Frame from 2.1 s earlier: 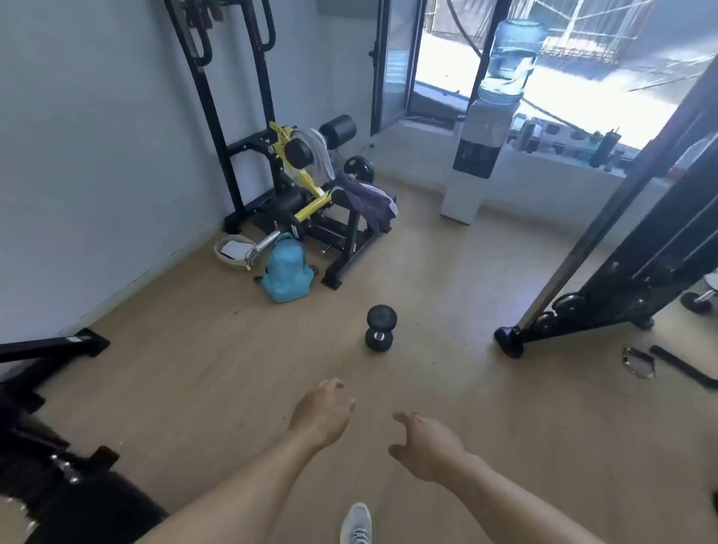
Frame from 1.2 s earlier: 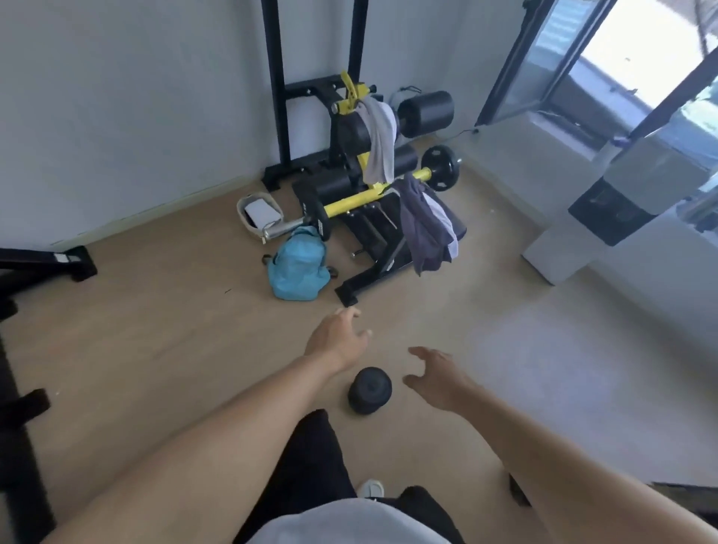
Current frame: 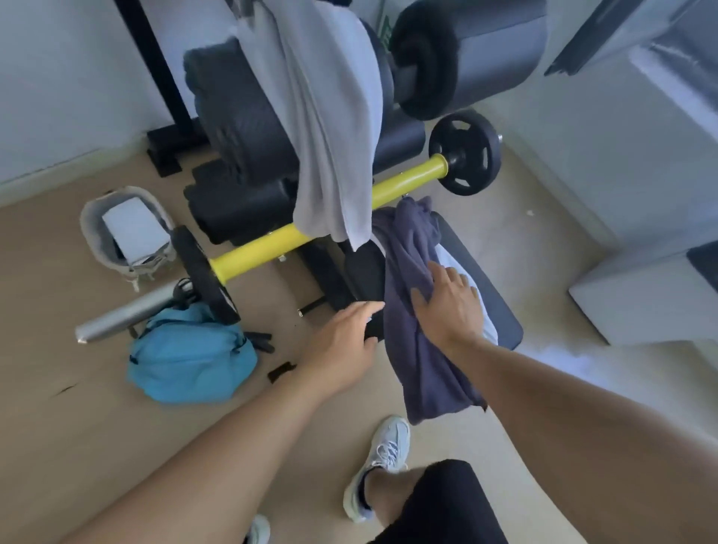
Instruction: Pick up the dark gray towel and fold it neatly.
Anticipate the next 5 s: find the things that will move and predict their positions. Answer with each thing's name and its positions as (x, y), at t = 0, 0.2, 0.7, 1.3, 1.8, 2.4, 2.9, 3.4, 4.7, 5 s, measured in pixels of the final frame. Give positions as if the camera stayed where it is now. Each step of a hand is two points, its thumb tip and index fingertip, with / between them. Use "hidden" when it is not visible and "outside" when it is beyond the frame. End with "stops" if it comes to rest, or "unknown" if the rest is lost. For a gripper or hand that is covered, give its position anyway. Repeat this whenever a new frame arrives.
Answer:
dark gray towel: (413, 252) (413, 252) (416, 252) (511, 195) (282, 338) (256, 309) (292, 345) (261, 326) (252, 333) (261, 350)
left hand: (370, 334)/(380, 298) (396, 325)/(404, 296) (404, 335)/(409, 301) (357, 384)/(342, 332) (232, 380)/(240, 385) (178, 351)/(193, 337) (285, 378)/(278, 349) (242, 336)/(252, 350) (245, 345)/(245, 352) (251, 349)/(260, 356)
right hand: (419, 290)/(428, 273) (410, 306)/(418, 289) (425, 300)/(424, 299) (588, 277)/(570, 267) (249, 377)/(250, 356) (307, 323)/(308, 316) (277, 362)/(272, 356) (292, 339)/(281, 338) (278, 348)/(285, 354) (266, 372)/(272, 356)

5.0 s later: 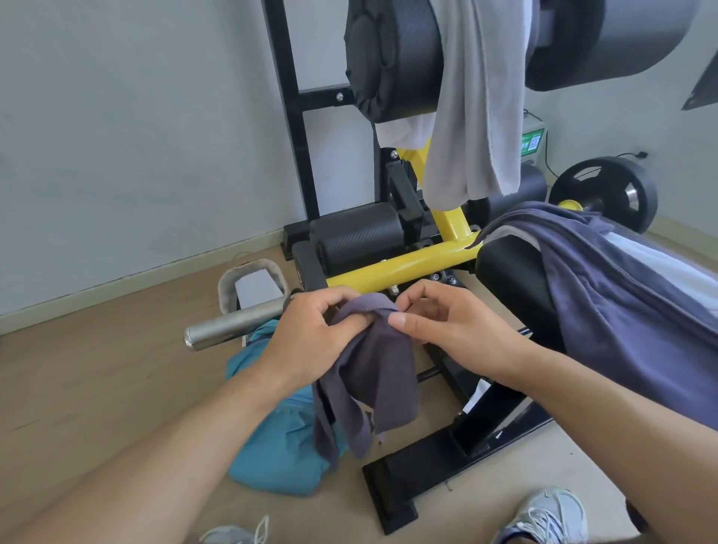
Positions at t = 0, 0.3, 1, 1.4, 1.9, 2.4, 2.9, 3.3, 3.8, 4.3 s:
dark gray towel: (368, 365) (385, 361) (449, 371) (433, 374) (441, 345) (360, 395) (391, 337) (365, 401) (407, 389) (401, 406)
left hand: (366, 311)/(378, 314) (361, 309)/(369, 318) (347, 339)/(365, 336) (370, 337)/(394, 335) (312, 340)/(310, 354) (366, 323)/(373, 328) (376, 321)/(378, 294) (368, 306)/(375, 306) (371, 310)/(381, 308) (375, 314)/(390, 314)
right hand: (389, 317)/(394, 316) (396, 302)/(405, 311) (440, 230)/(442, 242) (411, 286)/(403, 300) (609, 179)/(591, 186) (402, 330)/(380, 329) (388, 306)/(400, 308) (380, 319)/(378, 320) (374, 317)/(378, 319) (380, 308)/(389, 315)

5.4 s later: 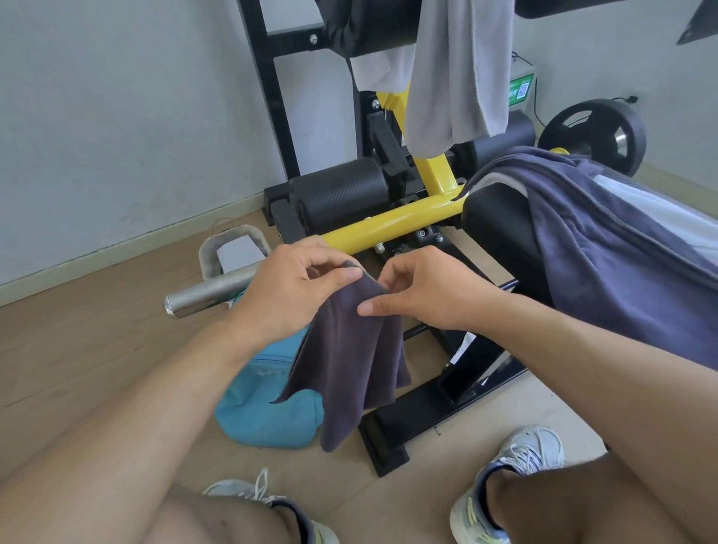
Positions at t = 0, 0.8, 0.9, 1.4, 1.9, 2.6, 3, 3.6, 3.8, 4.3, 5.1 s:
dark gray towel: (350, 348) (349, 319) (354, 338) (361, 359) (370, 318) (365, 302) (379, 319) (373, 325) (376, 328) (370, 325) (375, 329)
left hand: (358, 267)/(366, 271) (290, 212)/(300, 234) (322, 221)/(316, 251) (367, 288)/(357, 305) (318, 250)/(307, 278) (307, 226)/(297, 268) (295, 258)/(286, 266) (369, 264)/(368, 261) (369, 265)/(373, 253) (359, 255)/(365, 240) (358, 260)/(357, 237)
right hand: (358, 306)/(379, 299) (384, 299)/(385, 301) (380, 298)/(375, 301) (398, 326)/(395, 298) (421, 264)/(410, 255) (454, 217)/(456, 231) (462, 214)/(467, 239) (386, 257)/(391, 260) (380, 259)/(387, 258) (372, 252)/(379, 257) (375, 254)/(377, 258)

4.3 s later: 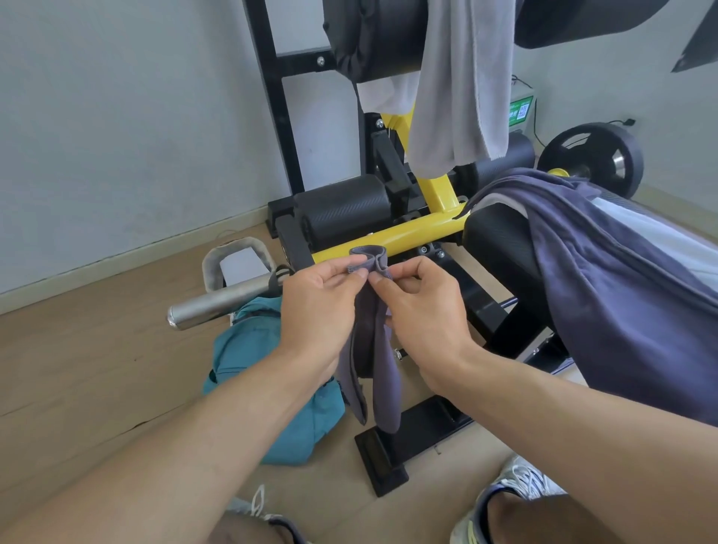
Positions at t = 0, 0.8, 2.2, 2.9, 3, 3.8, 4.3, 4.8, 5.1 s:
dark gray towel: (371, 342) (377, 345) (375, 333) (387, 324) (385, 325) (354, 336) (406, 363) (358, 381) (369, 363)
left hand: (362, 272)/(368, 257) (361, 277)/(361, 254) (361, 268)/(364, 245) (370, 328)/(358, 296) (366, 309)/(352, 304) (330, 298)/(326, 294) (400, 331)/(377, 289) (393, 337)/(374, 338) (381, 315)/(379, 314)
right hand: (375, 270)/(382, 275) (378, 272)/(379, 276) (363, 289)/(382, 265) (407, 262)/(399, 250) (404, 265)/(399, 248) (398, 292)/(402, 287) (378, 318)/(385, 306) (382, 342)/(381, 317) (386, 359)/(384, 342)

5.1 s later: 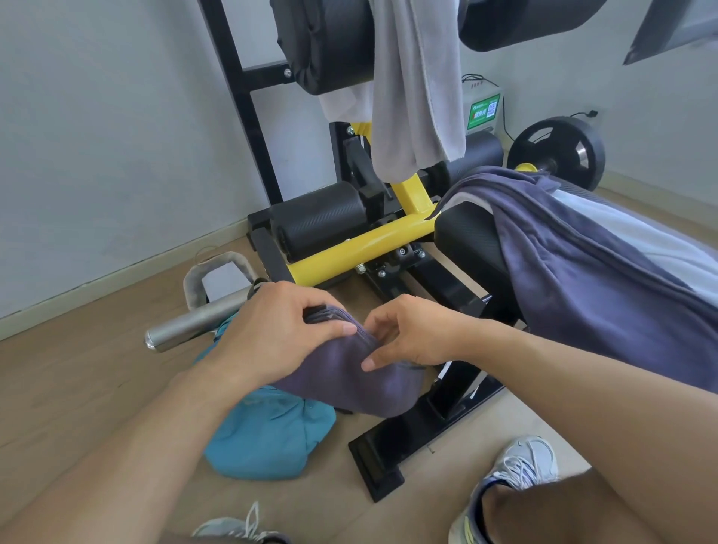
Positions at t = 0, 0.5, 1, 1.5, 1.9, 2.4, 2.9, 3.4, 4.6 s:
dark gray towel: (346, 370) (331, 347) (327, 336) (323, 336) (327, 317) (343, 378) (346, 384) (344, 358) (349, 366)
left hand: (353, 321)/(351, 320) (318, 279)/(300, 288) (293, 277)/(272, 286) (262, 270)/(245, 278) (236, 267)/(230, 280) (348, 284)/(348, 299) (345, 307)/(362, 320) (339, 287)/(357, 299) (346, 291)/(358, 298)
right hand: (363, 365)/(362, 347) (372, 353)/(371, 343) (391, 338)/(394, 328) (398, 356)/(402, 338) (386, 303)/(405, 291) (348, 336)/(352, 313) (354, 315)/(360, 295) (357, 297)/(369, 289) (362, 304)/(363, 292)

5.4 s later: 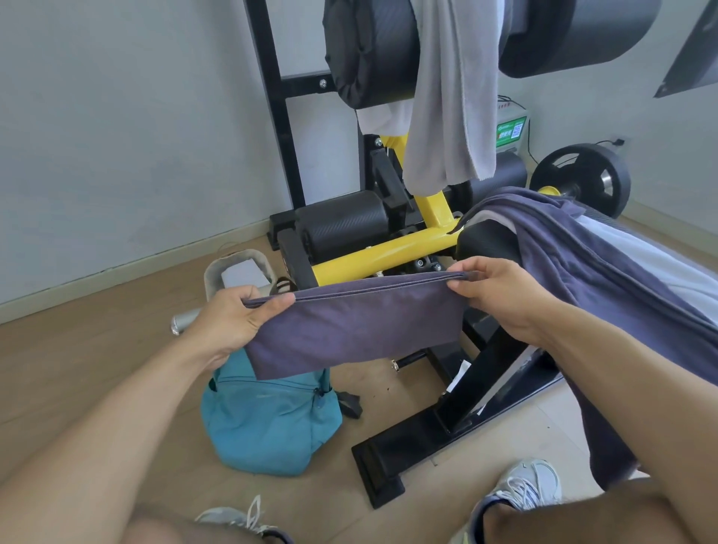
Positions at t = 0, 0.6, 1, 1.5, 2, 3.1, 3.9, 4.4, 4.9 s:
dark gray towel: (359, 323) (366, 322) (370, 313) (369, 333) (371, 343) (366, 355) (362, 336) (381, 367) (382, 368)
left hand: (301, 292)/(265, 318) (284, 306)/(287, 305) (257, 274)/(269, 295) (311, 287)/(299, 300) (336, 287)/(335, 315) (335, 306)/(342, 319) (333, 331)/(316, 314) (393, 335)/(372, 346) (399, 334)/(399, 319)
right hand: (451, 286)/(445, 281) (457, 269)/(450, 272) (460, 245)/(460, 251) (429, 258)/(440, 264) (391, 273)/(401, 270) (357, 336)/(351, 297) (388, 317)/(400, 300) (372, 326)/(388, 287) (386, 315)/(380, 308)

